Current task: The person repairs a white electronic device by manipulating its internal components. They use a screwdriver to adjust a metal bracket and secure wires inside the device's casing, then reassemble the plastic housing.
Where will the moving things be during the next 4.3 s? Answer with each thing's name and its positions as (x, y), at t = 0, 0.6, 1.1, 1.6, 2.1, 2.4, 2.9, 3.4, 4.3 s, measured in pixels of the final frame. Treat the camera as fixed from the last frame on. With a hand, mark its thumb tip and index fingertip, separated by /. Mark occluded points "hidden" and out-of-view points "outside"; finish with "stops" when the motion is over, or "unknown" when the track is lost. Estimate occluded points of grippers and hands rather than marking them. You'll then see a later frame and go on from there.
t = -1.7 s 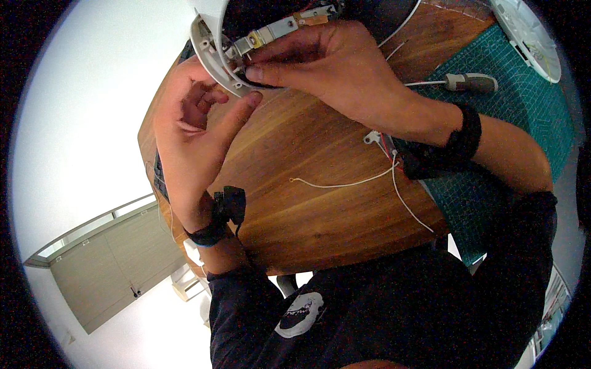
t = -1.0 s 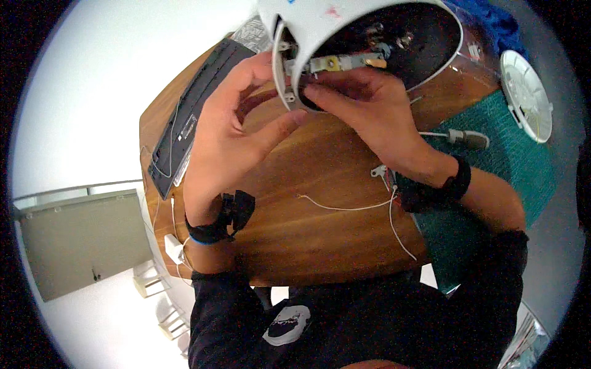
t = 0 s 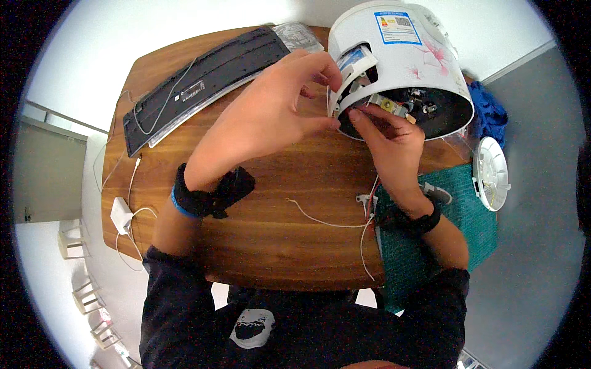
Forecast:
white control panel with blue label: (350, 77) (348, 85) (344, 93) (337, 87) (337, 98) (336, 86) (330, 86) (330, 77) (326, 77)
metal lever bracket with yellow plate: (388, 105) (392, 110) (390, 118) (383, 111) (376, 114) (376, 114) (377, 114) (375, 106) (367, 116)
left hand: (330, 124)/(336, 82) (343, 134)/(337, 97) (343, 139)/(328, 58) (344, 130)/(319, 57) (350, 110)/(314, 66) (339, 114)/(324, 44) (328, 109)/(328, 49) (326, 106)/(329, 51) (320, 123)/(317, 64)
right hand: (352, 116)/(355, 108) (360, 122)/(360, 111) (360, 127)/(359, 117) (357, 128)/(354, 120) (374, 192)/(378, 181) (368, 184)/(373, 173) (354, 140)/(346, 127) (341, 123)/(337, 111) (336, 122)/(326, 113)

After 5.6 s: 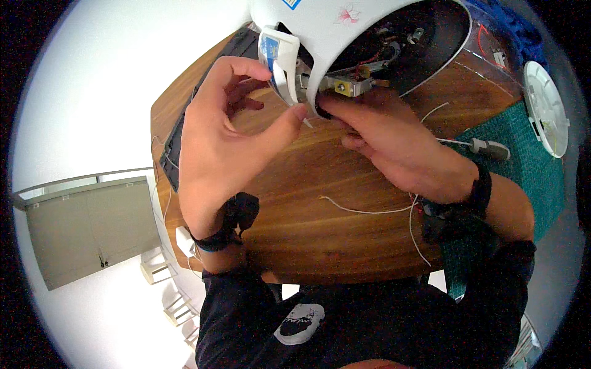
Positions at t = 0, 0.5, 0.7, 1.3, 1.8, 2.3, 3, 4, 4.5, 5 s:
metal lever bracket with yellow plate: (345, 87) (339, 80) (336, 78) (330, 78) (333, 86) (333, 86) (335, 86) (335, 91) stops
left hand: (298, 109)/(268, 78) (291, 106)/(266, 77) (290, 105)/(267, 78) (289, 100)/(265, 73) (294, 102)/(265, 70) (291, 105)/(264, 72) (295, 103)/(264, 64) (292, 106)/(271, 54) (288, 112)/(271, 78) (279, 118)/(272, 97)
right hand: (319, 100)/(313, 92) (322, 101)/(306, 96) (322, 101)/(305, 95) (316, 99)/(308, 102) (369, 138)/(363, 128) (405, 86)/(383, 53) (376, 94)/(350, 75) (376, 97)/(351, 74) (371, 100)/(347, 80) (369, 101)/(348, 83)

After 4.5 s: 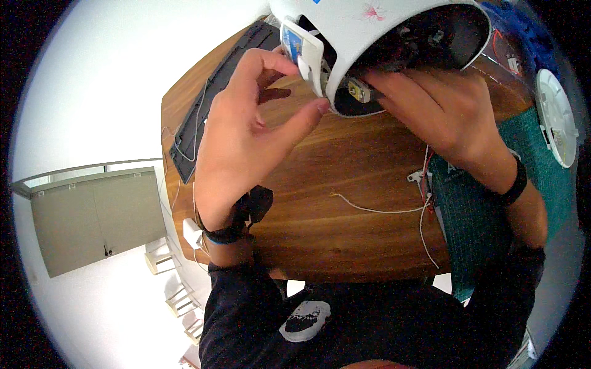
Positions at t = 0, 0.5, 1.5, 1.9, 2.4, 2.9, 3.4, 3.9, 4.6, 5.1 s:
white control panel with blue label: (304, 55) (299, 54) (295, 60) (297, 65) (299, 71) (289, 66) (303, 55) (324, 62) (341, 70) (338, 71)
metal lever bracket with yellow plate: (358, 90) (359, 87) (350, 88) (355, 96) (355, 90) (335, 85) (366, 63) (398, 69) (430, 125) (440, 109)
left hand: (311, 103)/(295, 67) (302, 108)/(296, 86) (305, 117)/(303, 93) (309, 123)/(295, 97) (320, 117)/(277, 55) (315, 110)/(291, 50) (310, 88)/(293, 38) (318, 89)/(314, 49) (329, 110)/(329, 50) (329, 110)/(329, 53)
right hand: (395, 96)/(373, 73) (393, 96)/(373, 76) (382, 96)/(370, 78) (384, 101)/(368, 82) (377, 94)/(367, 76) (361, 92)/(355, 73) (374, 73)/(378, 55) (404, 76)/(404, 58) (421, 155)/(424, 141) (419, 137)/(411, 109)

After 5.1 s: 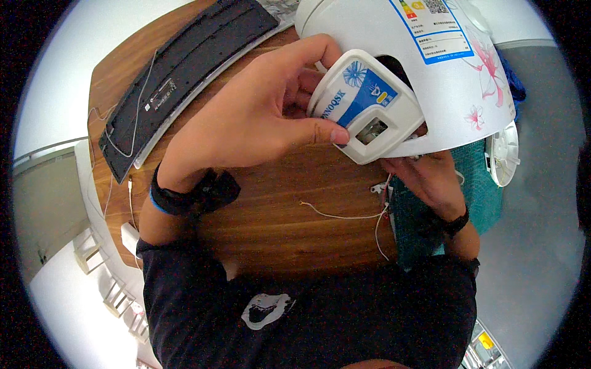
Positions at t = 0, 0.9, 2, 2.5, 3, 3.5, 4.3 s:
white control panel with blue label: (366, 106) (413, 94) (315, 64) (318, 70) (317, 72) stops
metal lever bracket with yellow plate: (422, 147) (452, 130) (384, 102) (382, 114) (379, 121) (383, 115) (379, 114)
left hand: (347, 145)/(357, 78) (405, 120)/(402, 69) (327, 96)/(321, 54) (327, 110)/(322, 57) (327, 117)/(323, 59) (323, 117)/(320, 57) (324, 116)/(316, 53)
right hand: (389, 157)/(386, 129) (408, 125)/(402, 107) (362, 118)/(352, 110) (364, 116)/(353, 105) (370, 121)/(354, 110) (364, 119)/(353, 109) (369, 117)/(351, 113)

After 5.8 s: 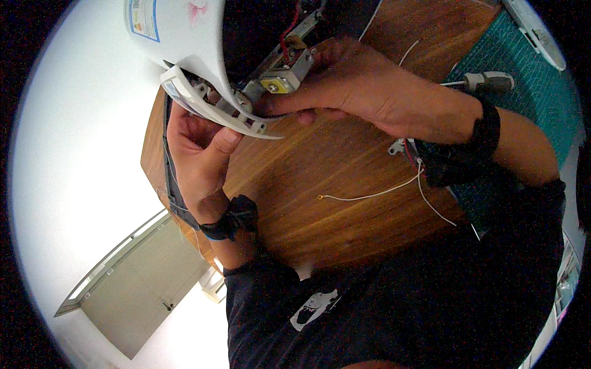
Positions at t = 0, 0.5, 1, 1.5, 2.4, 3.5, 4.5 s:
left hand: (238, 128)/(202, 80) (234, 134)/(204, 85) (236, 133)/(204, 88) (235, 131)/(202, 82) (233, 131)/(202, 84) (229, 138)/(200, 93) (229, 143)/(203, 99)
right hand: (261, 113)/(263, 103) (263, 114)/(263, 105) (260, 109)/(258, 106) (266, 113)/(256, 103) (256, 107)/(252, 102) (258, 109)/(261, 99) (253, 116)/(249, 100)

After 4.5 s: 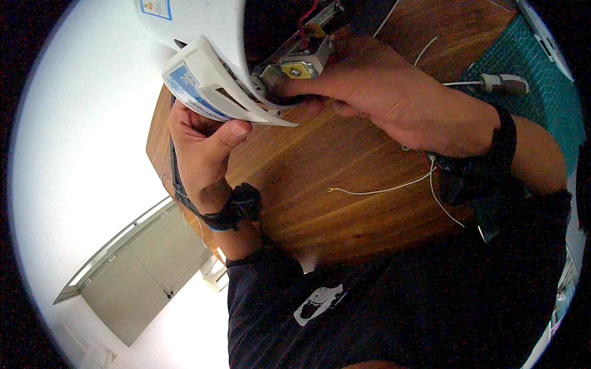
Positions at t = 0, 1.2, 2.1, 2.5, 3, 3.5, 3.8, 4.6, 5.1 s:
white control panel with blue label: (212, 86) (212, 86) (216, 87) (228, 66) (222, 42) (224, 26) (223, 21) (225, 14) (222, 13)
metal lever bracket with yellow plate: (298, 67) (297, 71) (302, 76) (317, 61) (321, 33) (324, 17) (324, 13) (338, 8) (336, 1)
left hand: (244, 126)/(217, 80) (246, 123)/(213, 75) (246, 112)/(212, 67) (254, 97)/(221, 61) (242, 74)/(210, 46) (241, 65)/(209, 29) (238, 62)/(209, 29) (240, 57)/(208, 22) (236, 53)/(208, 19)
right hand: (274, 98)/(268, 82) (276, 96)/(280, 89) (275, 83)/(265, 89) (297, 74)/(292, 84) (305, 48)/(288, 66) (290, 31)/(288, 43) (287, 19)/(290, 31) (311, 29)/(303, 35) (304, 16)/(297, 28)

